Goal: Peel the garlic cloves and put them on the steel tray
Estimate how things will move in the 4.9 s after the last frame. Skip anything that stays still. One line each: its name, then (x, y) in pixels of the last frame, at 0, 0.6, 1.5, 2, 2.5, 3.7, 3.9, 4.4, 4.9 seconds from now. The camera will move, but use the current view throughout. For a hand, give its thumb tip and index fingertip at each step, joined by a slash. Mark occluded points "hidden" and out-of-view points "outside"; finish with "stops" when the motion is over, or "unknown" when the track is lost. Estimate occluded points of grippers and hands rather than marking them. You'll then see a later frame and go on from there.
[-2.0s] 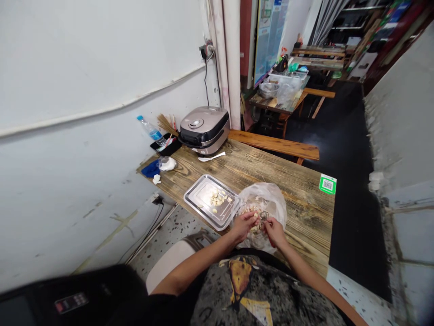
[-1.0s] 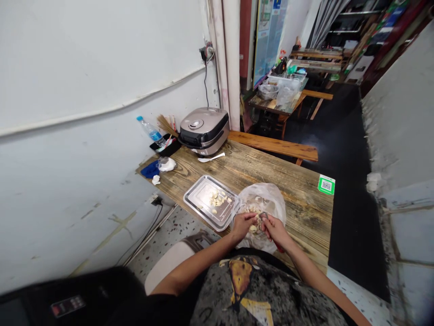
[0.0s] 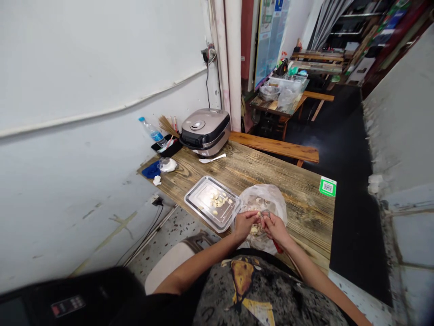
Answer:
red-handled knife: (277, 244) (278, 246) (279, 245) (279, 244) (262, 232) (265, 234) stops

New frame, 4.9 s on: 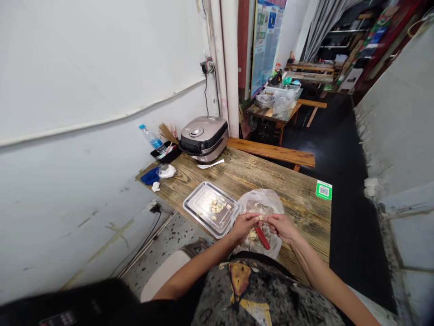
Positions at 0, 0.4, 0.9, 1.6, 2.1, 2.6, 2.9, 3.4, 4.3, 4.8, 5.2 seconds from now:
garlic clove: (262, 218) (260, 214) (261, 215) (262, 217) (261, 219) (264, 216) (265, 215) (271, 217) stops
left hand: (260, 218)/(262, 216) (258, 214)/(259, 212) (260, 217)/(260, 214) (261, 218)/(263, 216) (259, 217)/(260, 217) (265, 216)/(264, 217) (265, 215)/(266, 225) (267, 211)/(267, 223) (273, 221)/(273, 221) (274, 222)/(272, 225) (270, 215)/(274, 229)
right hand: (264, 219)/(265, 223) (264, 218)/(268, 223) (264, 216)/(261, 216) (266, 217)/(264, 219) (267, 219)/(263, 211) (268, 216)/(265, 217) (268, 217)/(265, 217) (274, 219)/(271, 213) (274, 224)/(273, 217) (278, 218)/(275, 227) (274, 221)/(273, 221)

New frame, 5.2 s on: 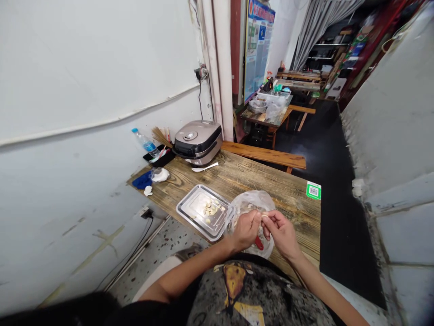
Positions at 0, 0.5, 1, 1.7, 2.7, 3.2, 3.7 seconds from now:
garlic clove: (262, 216) (262, 213) hidden hidden (222, 208) stops
garlic clove: hidden hidden hidden hidden (244, 219) (249, 224) (236, 226)
left hand: (259, 213)/(264, 226) (258, 210)/(257, 220) unknown
right hand: (264, 218)/(263, 219) (266, 215)/(261, 210) (260, 221)/(260, 222) (248, 216)/(246, 217) (251, 228)/(248, 227) (249, 223)/(249, 229) unknown

